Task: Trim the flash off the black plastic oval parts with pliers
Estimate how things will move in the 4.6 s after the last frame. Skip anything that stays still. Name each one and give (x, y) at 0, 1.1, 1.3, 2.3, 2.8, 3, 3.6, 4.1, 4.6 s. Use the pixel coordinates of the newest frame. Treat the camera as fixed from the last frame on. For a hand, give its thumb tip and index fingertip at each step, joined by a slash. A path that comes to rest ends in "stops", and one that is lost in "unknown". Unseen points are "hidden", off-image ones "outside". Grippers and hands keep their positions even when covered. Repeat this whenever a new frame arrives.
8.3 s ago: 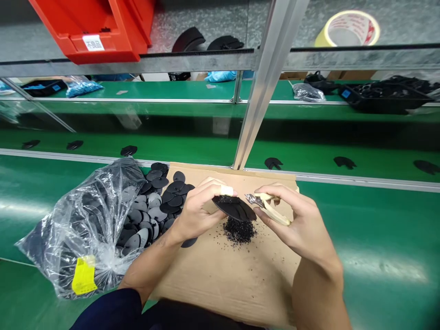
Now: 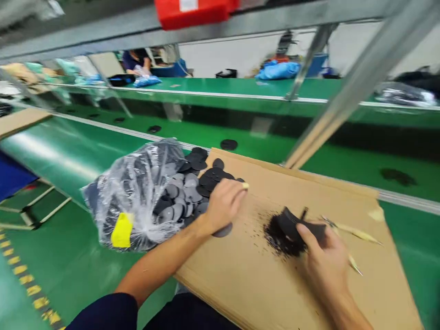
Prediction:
black plastic oval part: hidden (285, 236) (279, 241) (277, 238) (274, 244) (273, 245) (267, 244) (268, 241) (271, 244)
flat black plastic disc: hidden (261, 224) (265, 234) (268, 235) (266, 241) (266, 243) (260, 241) (261, 238) hidden
left hand: (248, 192)/(250, 192) (265, 218)/(262, 210) (269, 228)/(270, 218) (272, 234)/(271, 215) (275, 243)/(281, 235) (274, 246)/(287, 235) (270, 236)/(272, 239) (273, 241)/(276, 235) (274, 246)/(283, 239)

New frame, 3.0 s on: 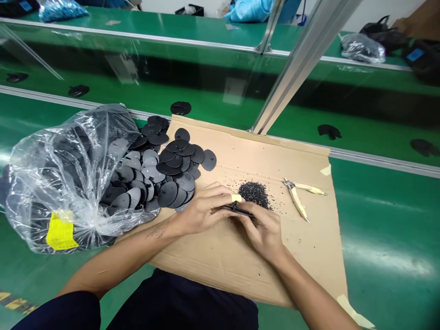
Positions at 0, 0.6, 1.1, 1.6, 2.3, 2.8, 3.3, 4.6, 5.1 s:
yellow-handled cutting pliers: (299, 194) (299, 194) (299, 194) (299, 194) (299, 194) (299, 194) (299, 194) (316, 175) (294, 181)
black plastic oval part: (237, 209) (233, 209) (234, 206) (235, 209) (236, 211) (236, 213) (231, 200) stops
left hand: (238, 210)/(250, 198) (235, 201)/(238, 202) (238, 205)/(242, 199) (238, 210)/(247, 202) (239, 213)/(247, 203) (240, 214)/(246, 205) (234, 203)/(241, 192) (240, 205)/(242, 196) (235, 199)/(235, 193)
right hand: (238, 210)/(232, 206) (233, 210)/(241, 220) (239, 207)/(234, 212) (242, 212)/(233, 207) (241, 214)/(233, 209) (242, 215)/(232, 209) (263, 203)/(260, 188) (309, 177)/(309, 164) (290, 184)/(284, 171)

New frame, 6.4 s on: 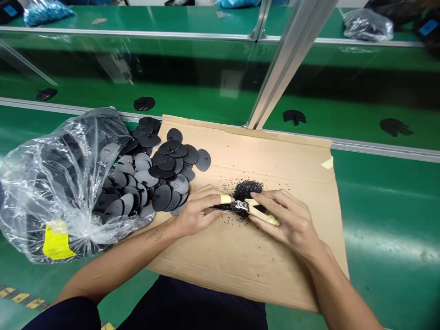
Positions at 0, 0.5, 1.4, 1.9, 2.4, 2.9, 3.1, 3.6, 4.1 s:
yellow-handled cutting pliers: (256, 210) (257, 214) (268, 208) (272, 206) (257, 231) (268, 213) (263, 214) (259, 214) (258, 214)
black plastic oval part: (228, 207) (228, 210) (228, 211) (222, 199) (233, 213) (231, 209) (232, 213) stops
left hand: (228, 210)/(234, 201) (230, 214)/(235, 205) (236, 214)/(245, 198) (229, 202)/(229, 194) (231, 212)/(235, 206) (220, 204)/(234, 202) (222, 206)/(235, 205) (223, 208)/(235, 205) (225, 210)/(235, 205)
right hand: (252, 214)/(249, 194) (253, 217)/(248, 197) (262, 207)/(258, 192) (259, 208)/(262, 190) (251, 218)/(248, 211) (262, 206)/(258, 193) (258, 208)/(253, 195) stops

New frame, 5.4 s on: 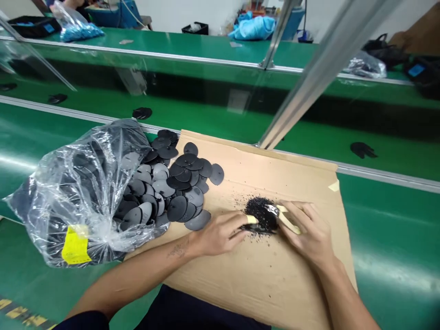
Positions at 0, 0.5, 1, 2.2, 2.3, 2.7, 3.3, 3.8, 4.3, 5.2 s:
yellow-handled cutting pliers: (283, 217) (316, 192) (303, 196) (301, 198) (302, 198) (308, 200) stops
black plastic oval part: (253, 227) (245, 220) (221, 133) (200, 126) stops
black plastic oval part: (293, 146) (293, 146) (293, 146) (277, 140) (276, 140) (285, 162) (307, 223) (301, 223) (288, 235) (266, 231)
flat black plastic disc: (216, 174) (216, 174) (216, 174) (216, 174) (216, 174) (216, 174) (214, 178) (218, 177) (257, 219) (252, 225)
left hand: (246, 228)/(255, 221) (245, 226)/(249, 217) (237, 141)/(232, 140) unknown
right hand: (278, 213)/(275, 199) (301, 187)/(309, 183) (308, 200)/(313, 196) (308, 201)/(312, 198) (307, 201)/(313, 198) (305, 204)/(308, 186) (300, 210)/(289, 205) (296, 210)/(285, 205) (289, 219)/(272, 224) (267, 227)/(265, 229)

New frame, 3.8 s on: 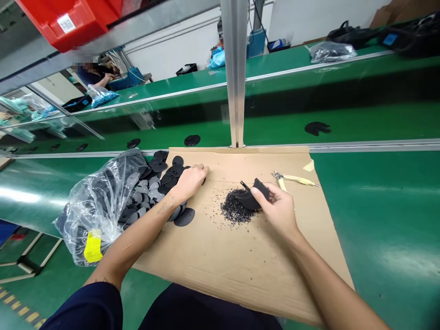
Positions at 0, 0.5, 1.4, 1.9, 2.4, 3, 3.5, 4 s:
black plastic oval part: (253, 195) (243, 209) (241, 216) (239, 216) (235, 215) stops
flat black plastic disc: (203, 180) (230, 204) (228, 212) (227, 211) (223, 211) stops
left hand: (198, 174)/(204, 177) (223, 200)/(229, 203) (224, 207)/(221, 204) (224, 204)/(223, 194) (226, 207)/(227, 207) (223, 214)/(229, 201) (221, 211)/(228, 204) (220, 205)/(227, 202)
right hand: (249, 186)/(248, 187) (239, 192)/(237, 204) (229, 206)/(234, 210) (229, 205)/(235, 213) (230, 209)/(233, 214) (229, 213)/(221, 212) (230, 215)/(222, 212) (225, 213)/(229, 220)

